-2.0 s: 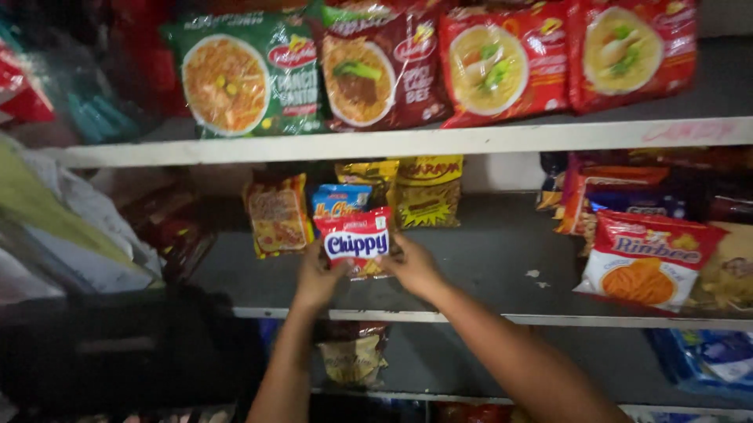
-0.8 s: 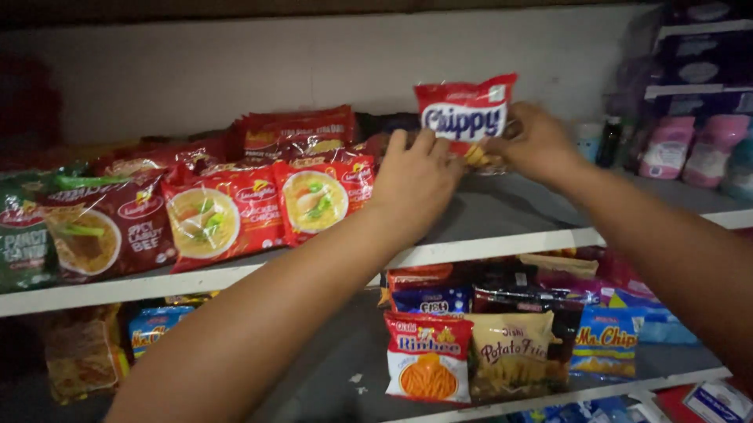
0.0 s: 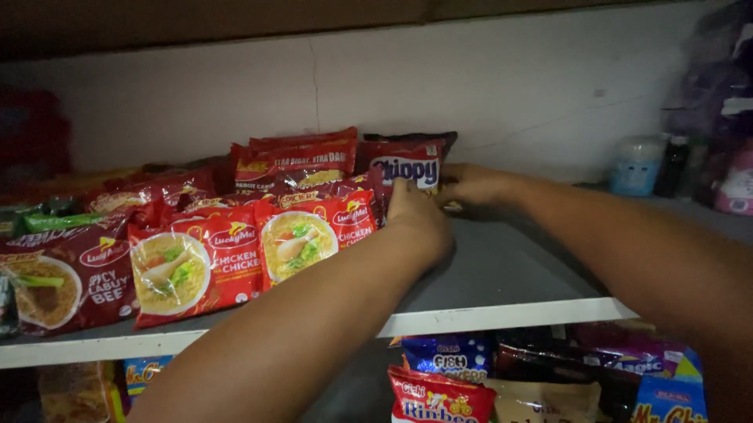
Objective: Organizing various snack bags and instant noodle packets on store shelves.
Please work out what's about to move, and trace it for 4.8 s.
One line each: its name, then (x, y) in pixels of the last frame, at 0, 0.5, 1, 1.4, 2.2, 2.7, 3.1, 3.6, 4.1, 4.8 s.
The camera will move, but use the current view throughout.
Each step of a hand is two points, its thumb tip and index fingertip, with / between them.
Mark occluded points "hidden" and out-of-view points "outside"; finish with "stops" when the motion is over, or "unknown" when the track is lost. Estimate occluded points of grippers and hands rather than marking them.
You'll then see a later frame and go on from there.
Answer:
red Chippy snack bag: (407, 174) (419, 171) (421, 168) (390, 171) stops
striped Oishi prawn crackers bag: (80, 394) (80, 394) (80, 394) (80, 394) (80, 394) (80, 387) (133, 394) outside outside (479, 145)
blue Mr. Chips bag: (146, 375) (146, 375) (146, 375) (146, 375) (146, 375) (146, 375) (173, 390) outside outside outside
yellow Pillows snack bag: (211, 331) (211, 331) (211, 331) (211, 331) (211, 331) (211, 331) (209, 331) (288, 377) (269, 388) (269, 388)
left hand: (439, 233)/(429, 215) (445, 223)/(439, 199) (448, 220)/(442, 210) (436, 267)/(443, 245) outside/(82, 417) outside outside/(71, 405) outside outside (329, 334)/(327, 279)
right hand: (431, 206)/(423, 182) (451, 195)/(451, 181) (482, 178)/(478, 163) (437, 175)/(427, 170) outside outside/(160, 383) outside/(162, 396) outside outside (467, 226)/(507, 176)

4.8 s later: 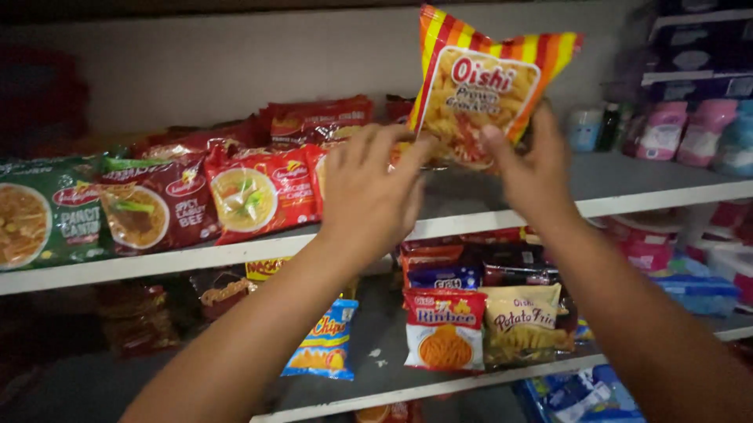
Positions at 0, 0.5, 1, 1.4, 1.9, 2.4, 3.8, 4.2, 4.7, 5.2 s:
striped Oishi prawn crackers bag: (482, 94) (437, 124) (425, 121) (425, 102) (410, 94) stops
blue Mr. Chips bag: (322, 341) (322, 341) (322, 341) (322, 341) (322, 341) (318, 329) (444, 136) (443, 137) (403, 130) (403, 130)
left hand: (417, 183)/(428, 140) (462, 165)/(453, 138) (461, 154)/(450, 145) (471, 133)/(466, 117) (374, 270)/(384, 246) (304, 346)/(287, 326) (428, 156)/(431, 149) (425, 163)/(425, 155) (379, 228)/(388, 209) (298, 335)/(281, 312)
right hand: (487, 127)/(508, 100) (470, 150)/(483, 123) (465, 146)/(459, 135) (472, 129)/(469, 120) (403, 255)/(400, 247) (327, 352)/(337, 316) (463, 165)/(475, 135) (466, 167)/(466, 137) (403, 197)/(401, 181) (315, 340)/(318, 309)

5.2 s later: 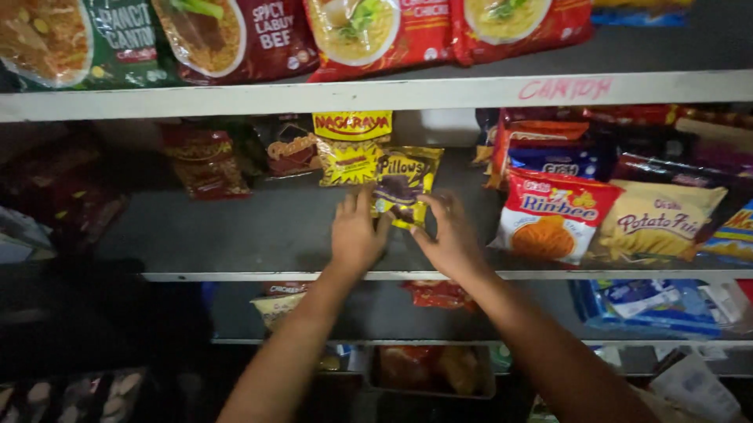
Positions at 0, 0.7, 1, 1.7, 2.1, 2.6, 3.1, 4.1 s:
yellow Pillows snack bag: (404, 186) (399, 191) (440, 206) outside outside outside stops
yellow Nagaraya nut bag: (352, 146) (352, 146) (352, 146) (352, 146) (352, 146) (352, 146) (352, 146) (342, 183)
left hand: (389, 215)/(371, 187) (373, 214)/(368, 200) (399, 248)/(387, 228) outside outside outside (367, 215)/(366, 197) (325, 213)/(322, 204)
right hand: (413, 227)/(422, 195) (412, 226)/(427, 210) (440, 253)/(472, 232) outside outside outside (426, 207)/(425, 194) (368, 218)/(375, 208)

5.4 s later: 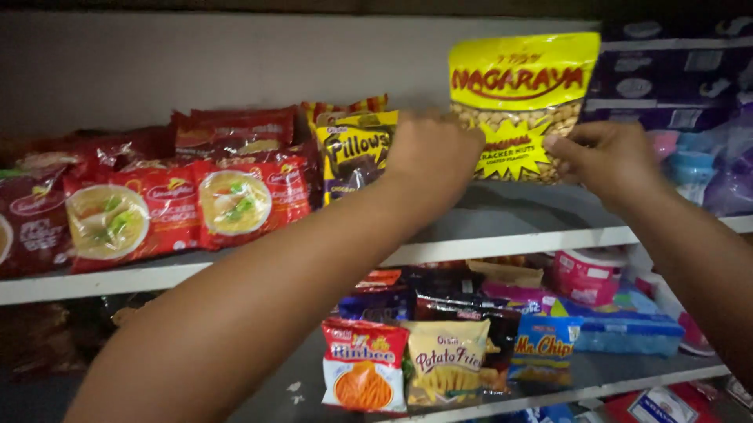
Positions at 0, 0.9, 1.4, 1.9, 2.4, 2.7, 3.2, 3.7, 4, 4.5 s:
yellow Nagaraya nut bag: (519, 109) (443, 129) (443, 123) (447, 87) stops
red Nagaraya nut bag: (210, 300) (210, 300) (210, 300) (210, 300) (210, 300) (210, 300) (203, 309) (202, 323) (206, 343) (214, 401)
striped Oishi prawn crackers bag: hidden hidden hidden hidden hidden hidden (210, 265) (205, 281) (212, 295) (237, 334)
left hand: (464, 155)/(468, 149) (462, 189)/(459, 181) (465, 182)/(461, 172) (503, 186)/(511, 170) (265, 380)/(274, 360) (176, 367)/(176, 349) (181, 362)/(155, 326) (176, 350)/(154, 324) (182, 365)/(168, 343) outside/(180, 415)
right hand: (551, 141)/(556, 140) (473, 147)/(482, 146) (488, 150)/(491, 109) (520, 131)/(513, 136) (301, 392)/(294, 381) (187, 382)/(187, 374) (206, 348)/(224, 307) (181, 347)/(198, 330) (190, 366)/(198, 346) outside/(211, 405)

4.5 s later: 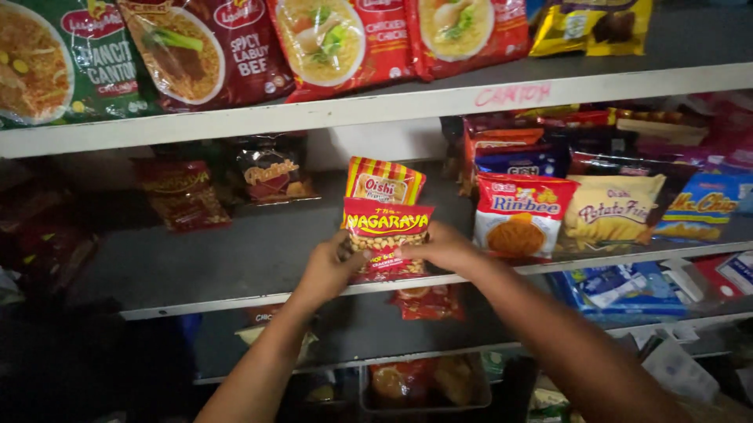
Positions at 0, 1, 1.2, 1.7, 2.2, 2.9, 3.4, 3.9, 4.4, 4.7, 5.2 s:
red Nagaraya nut bag: (386, 239) outside outside outside outside outside stops
striped Oishi prawn crackers bag: (385, 184) (388, 213) stops
red Nagaraya nut bag: (185, 195) (185, 195) (185, 195) (185, 195) (185, 195) (185, 195) (185, 195) (185, 195) (185, 195) (185, 195) (232, 223)
black Piattos chip bag: (273, 169) (273, 169) (273, 169) (273, 169) (273, 169) (273, 169) (273, 169) (273, 169) (279, 171) (285, 168) (295, 187)
green Mang Juan chicharron bag: (183, 155) (183, 155) (183, 155) (183, 155) (183, 155) (183, 155) (183, 155) (183, 155) (169, 153) (171, 155) (215, 178)
red Chippy snack bag: hidden hidden hidden hidden hidden hidden hidden (237, 151) (251, 142) (255, 137) (284, 151)
left hand: (371, 255)/(361, 247) outside outside outside (731, 31)/(722, 22) outside (550, 233)/(550, 223) (184, 231)/(164, 222) (161, 209)/(149, 194) (167, 221)/(157, 214) (214, 215)/(213, 211)
right hand: (397, 254)/(389, 241) outside outside outside outside outside (578, 192)/(569, 165) (263, 239)/(265, 198) (263, 203)/(305, 150) (271, 196)/(315, 142) (289, 210)/(303, 175)

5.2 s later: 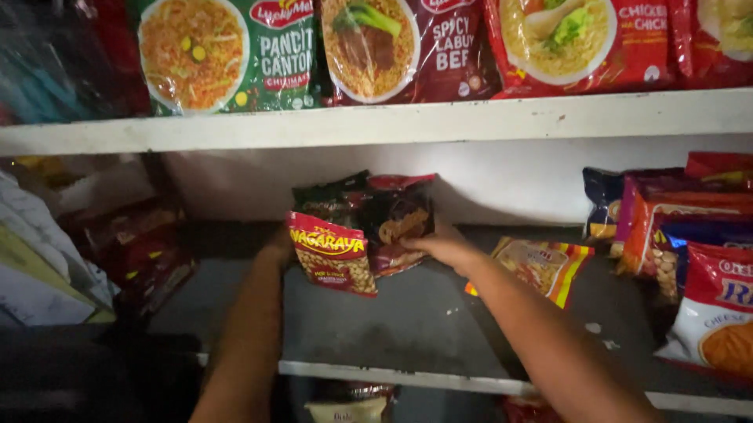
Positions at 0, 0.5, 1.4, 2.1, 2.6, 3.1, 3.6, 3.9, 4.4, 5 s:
red Nagaraya nut bag: (333, 254) (360, 290) (553, 332) outside hidden outside outside outside outside hidden
black Piattos chip bag: (400, 226) (452, 248) (588, 224) stops
green Mang Juan chicharron bag: (333, 202) (382, 246) (483, 266) (515, 250) (515, 250) (515, 250) (515, 250) (515, 250) (515, 250) (497, 273)
red Chippy snack bag: (400, 184) (436, 193) (448, 207) stops
left hand: (322, 241)/(319, 238) (367, 229)/(364, 227) (473, 248)/(445, 244) (721, 276)/(674, 233) unknown
right hand: (403, 244)/(416, 211) (459, 260)/(490, 190) (590, 339)/(584, 324) outside unknown

